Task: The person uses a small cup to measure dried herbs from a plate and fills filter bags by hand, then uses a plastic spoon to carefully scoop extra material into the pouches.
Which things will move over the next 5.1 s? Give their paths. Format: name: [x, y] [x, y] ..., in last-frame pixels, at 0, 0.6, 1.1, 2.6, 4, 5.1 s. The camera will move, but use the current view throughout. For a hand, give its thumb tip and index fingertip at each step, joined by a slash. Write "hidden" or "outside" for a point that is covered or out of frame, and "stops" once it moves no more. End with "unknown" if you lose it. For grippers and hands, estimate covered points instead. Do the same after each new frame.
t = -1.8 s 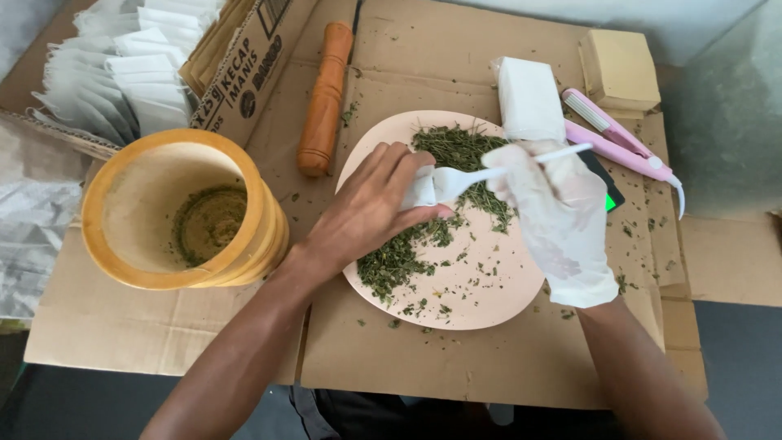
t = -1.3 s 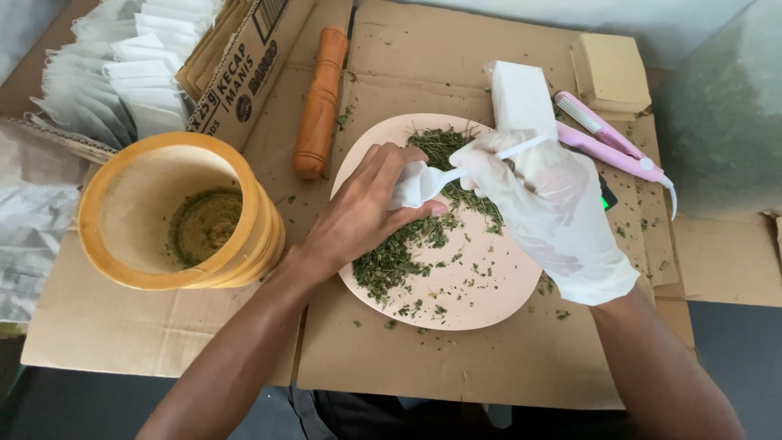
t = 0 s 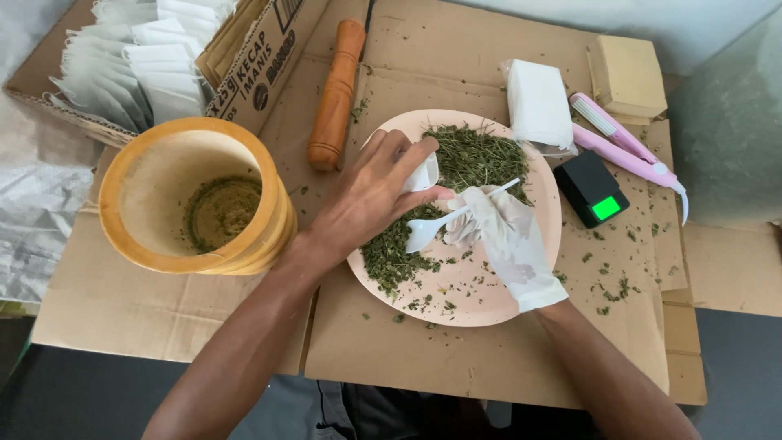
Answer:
white plastic spoon: [450, 216] [523, 183] [504, 169] [479, 156] [488, 186] [495, 173]
white filter bag: [423, 175] [428, 180] [433, 187] [425, 170] [426, 163] [429, 163]
left hand: [447, 195]/[442, 149] [457, 214]/[448, 151] [459, 219]/[452, 156] [446, 187]/[443, 129] [430, 178]/[431, 131] [432, 179]/[435, 129]
right hand: [452, 192]/[450, 196] [565, 154]/[532, 173] [540, 142]/[514, 157] [496, 153]/[472, 145] [510, 155]/[492, 174] [521, 158]/[508, 164]

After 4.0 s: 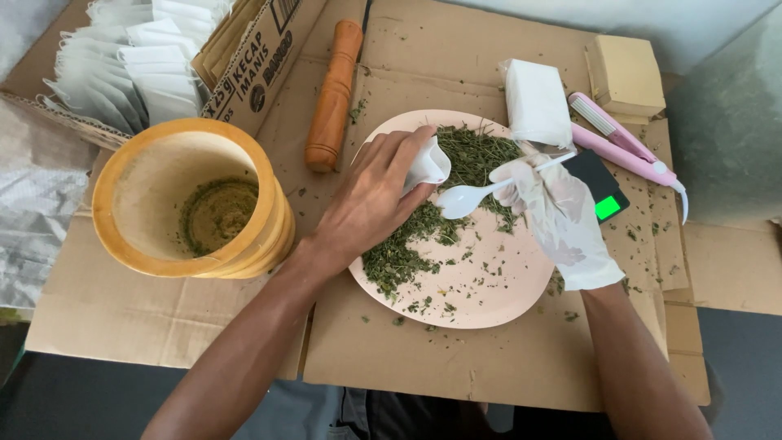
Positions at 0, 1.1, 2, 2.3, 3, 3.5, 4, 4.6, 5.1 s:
white plastic spoon: [491, 188] [498, 175] [487, 179] [474, 199] [464, 213] [463, 211] [535, 161] [497, 154] [525, 196]
left hand: [432, 181]/[433, 133] [434, 182]/[437, 132] [435, 184]/[437, 131] [434, 180]/[434, 132] [436, 184]/[439, 129] [439, 184]/[439, 129] [451, 198]/[440, 135] [454, 196]/[441, 140] [435, 183]/[434, 135]
right hand: [513, 157]/[495, 176] [524, 160]/[511, 166] [515, 170]/[504, 159] [495, 177]/[483, 166] [484, 191]/[467, 195] [488, 186]/[475, 191] [586, 136]/[565, 133] [516, 139]/[488, 150] [560, 179]/[536, 186]

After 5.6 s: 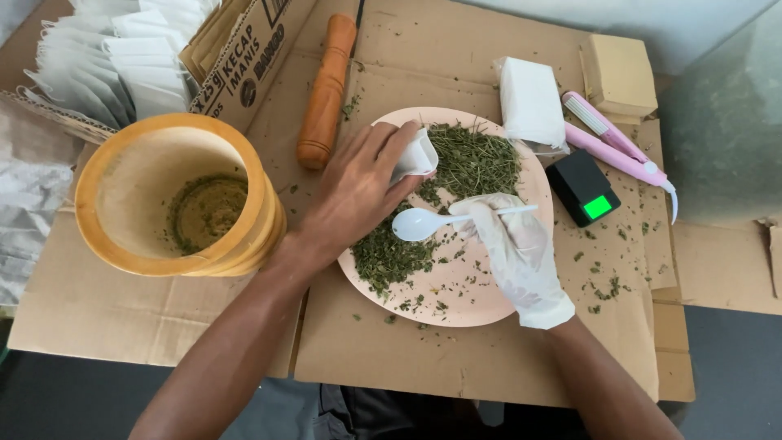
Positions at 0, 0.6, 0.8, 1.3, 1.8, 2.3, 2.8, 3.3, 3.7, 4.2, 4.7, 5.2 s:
white plastic spoon: [452, 219] [440, 230] [442, 228] [495, 215] [468, 226] [484, 224] [502, 227] [454, 226] [451, 214] [517, 181] [515, 181] [488, 185]
white filter bag: [415, 158] [417, 156] [417, 158] [417, 156] [415, 155] [415, 155] [418, 154] [423, 160] [422, 160] [421, 168] [432, 188] [428, 184]
left hand: [420, 175]/[419, 128] [422, 175]/[421, 128] [422, 177]/[421, 130] [421, 176]/[421, 129] [419, 175]/[419, 128] [419, 173]/[419, 127] [421, 173]/[421, 129] [427, 179]/[428, 133] [426, 180]/[426, 132] [440, 193]/[433, 132] [442, 218]/[444, 159] [446, 213]/[444, 153]
right hand: [477, 204]/[458, 208] [456, 218]/[444, 215] [466, 214]/[450, 221] [518, 185]/[498, 207] [494, 202]/[472, 223] [504, 194]/[485, 214] [521, 193]/[509, 208] [472, 201]/[463, 213] [474, 192]/[462, 200] [558, 159]/[549, 174] [556, 164]/[526, 168] [500, 187]/[475, 177]

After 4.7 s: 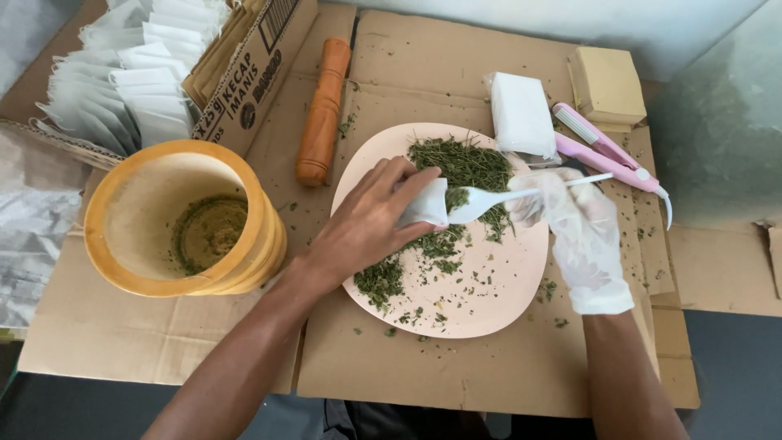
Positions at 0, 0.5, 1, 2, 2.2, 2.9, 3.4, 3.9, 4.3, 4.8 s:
white plastic spoon: [508, 196] [480, 201] [486, 202] [450, 222] [475, 208] [486, 186] [480, 239] hidden hidden hidden
white filter bag: [428, 204] [424, 200] [414, 186] [417, 184] [414, 178] [413, 185] [415, 184] [439, 218] [454, 223] [463, 217]
left hand: [439, 232]/[439, 175] [442, 228]/[438, 170] [424, 203]/[423, 156] [425, 194]/[426, 156] [421, 193]/[419, 150] [423, 204]/[419, 155] [424, 202]/[421, 159] [441, 233]/[451, 192] [442, 221]/[448, 216] [448, 213]/[452, 212]
right hand: [546, 178]/[519, 182] [490, 204]/[467, 194] [504, 177]/[487, 181] [474, 198]/[458, 210] [510, 189]/[485, 195] [508, 194]/[487, 184] [508, 250]/[522, 219] [497, 220]/[508, 188] [468, 221]/[482, 172] [445, 236]/[438, 213]

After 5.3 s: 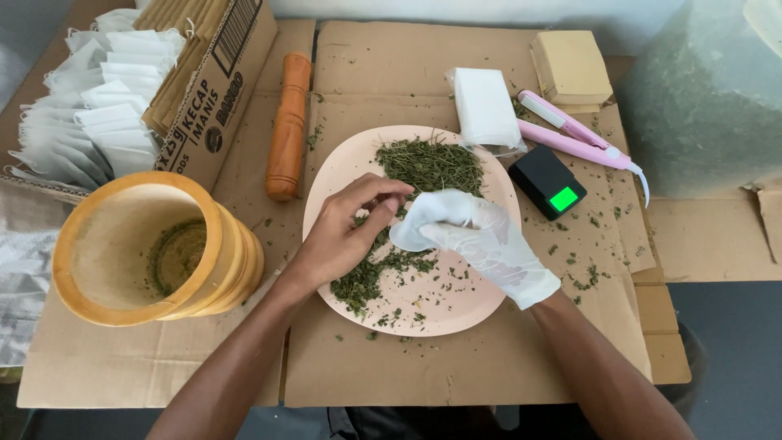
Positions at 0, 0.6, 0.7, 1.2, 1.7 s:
left hand: [390, 202]/[413, 190] [393, 199]/[410, 178] [399, 216]/[411, 192] [410, 226]/[420, 216] [414, 226]/[418, 221]
right hand: [415, 235]/[414, 214] [423, 223]/[425, 195] [423, 223]/[425, 196] [441, 213]/[442, 202] [435, 216]/[432, 191]

